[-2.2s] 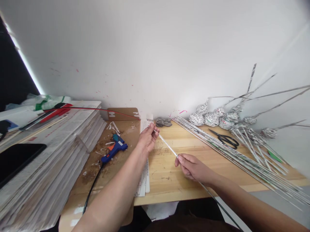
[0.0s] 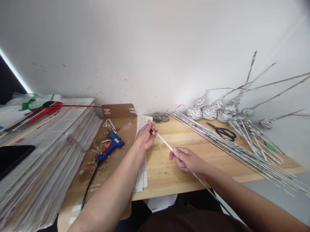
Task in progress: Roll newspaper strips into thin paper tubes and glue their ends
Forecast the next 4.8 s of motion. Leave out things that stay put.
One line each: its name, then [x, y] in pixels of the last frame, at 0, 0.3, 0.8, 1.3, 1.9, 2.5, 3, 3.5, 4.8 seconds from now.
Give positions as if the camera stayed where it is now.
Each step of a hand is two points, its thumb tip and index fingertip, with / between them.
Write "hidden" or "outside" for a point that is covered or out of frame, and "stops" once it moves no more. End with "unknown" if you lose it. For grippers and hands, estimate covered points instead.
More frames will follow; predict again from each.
rolled newspaper tube: [195, 175] [176, 152] [179, 155] [189, 168] [188, 171] [188, 170] [173, 146] [173, 148] [187, 167]
left hand: [150, 120]/[154, 123] [149, 121]/[154, 121] [146, 119]/[150, 121] [144, 118]/[149, 119] [142, 118]/[148, 119] [142, 117]/[146, 119] [141, 119]/[145, 119] [144, 119]/[147, 120] [148, 119]/[153, 120]
right hand: [174, 148]/[172, 157] [175, 154]/[176, 159] [181, 158]/[182, 163] [184, 156]/[178, 167] [182, 157]/[183, 171] [181, 155]/[185, 173] [174, 148]/[175, 154] [175, 151]/[176, 157] [162, 136]/[162, 144]

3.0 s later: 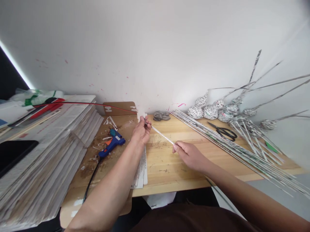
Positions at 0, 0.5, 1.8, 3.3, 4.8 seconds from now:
rolled newspaper tube: [173, 144] [173, 146] [187, 166] [190, 164] [161, 131]
left hand: [142, 117]/[146, 117] [145, 118]/[148, 118] [149, 117]/[154, 118] [150, 118]/[154, 120] [153, 119]/[156, 119]
right hand: [175, 146]/[175, 152] [176, 149]/[176, 155] [163, 135]/[163, 142] [164, 133]/[163, 142] [160, 134]/[162, 136]

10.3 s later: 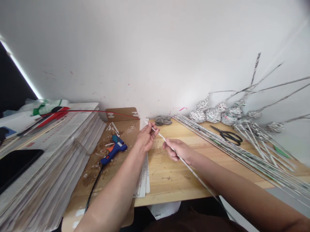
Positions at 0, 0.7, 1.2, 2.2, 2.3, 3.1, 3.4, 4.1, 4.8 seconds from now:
right hand: [166, 138]/[165, 147] [166, 141]/[165, 152] [162, 135]/[160, 142] [159, 136]/[160, 142] [160, 136]/[161, 144] [160, 136]/[159, 145] [159, 135]/[159, 143] [168, 141]/[168, 153] [161, 136]/[159, 145]

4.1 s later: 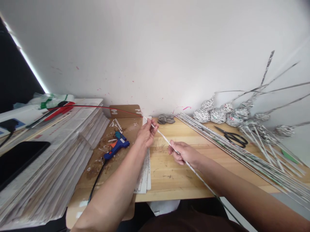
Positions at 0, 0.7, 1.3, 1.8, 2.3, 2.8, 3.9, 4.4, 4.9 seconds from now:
rolled newspaper tube: [191, 168] [191, 170] [190, 170] [191, 166] [190, 163] [193, 180] [138, 228] outside outside
blue hot glue gun: [118, 146] [118, 146] [118, 146] [118, 146] [118, 146] [118, 146] [115, 142] [136, 144] [145, 145]
left hand: [149, 119]/[153, 120] [151, 120]/[155, 122] [151, 121]/[154, 122] [153, 121]/[156, 121] [158, 122]/[161, 121] [171, 135]/[172, 136] [88, 191]/[99, 180] [94, 189]/[102, 179] [99, 184]/[106, 176]
right hand: [170, 140]/[170, 152] [163, 134]/[161, 143] [160, 140]/[163, 144] [165, 139]/[166, 147] [168, 125]/[170, 122] [164, 129]/[165, 134] [109, 150]/[116, 151] [126, 165]/[131, 151] [145, 166]/[146, 159]

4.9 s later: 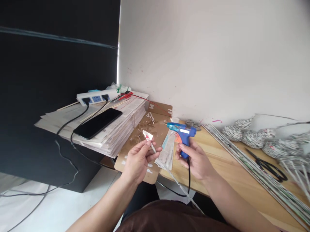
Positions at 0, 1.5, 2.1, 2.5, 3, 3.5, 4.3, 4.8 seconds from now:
rolled newspaper tube: [179, 184] [180, 179] [177, 178] [177, 178] [177, 177] [176, 177] [169, 179] [174, 176]
blue hot glue gun: [182, 133] [178, 149] [177, 148] [174, 150] [176, 148] [174, 149] [150, 125] [153, 129]
left hand: [152, 143]/[153, 142] [157, 141]/[160, 140] [155, 141]/[158, 140] [154, 141]/[158, 139] [154, 141]/[157, 139] [154, 141]/[156, 140] [147, 148]/[149, 144] [151, 143]/[153, 140]
right hand: [181, 144]/[180, 142] [178, 160]/[175, 154] [176, 159]/[175, 154] [174, 161]/[172, 154] [176, 159]/[176, 156] [177, 161]/[175, 158] [150, 124]/[150, 129] [158, 142]/[157, 149]

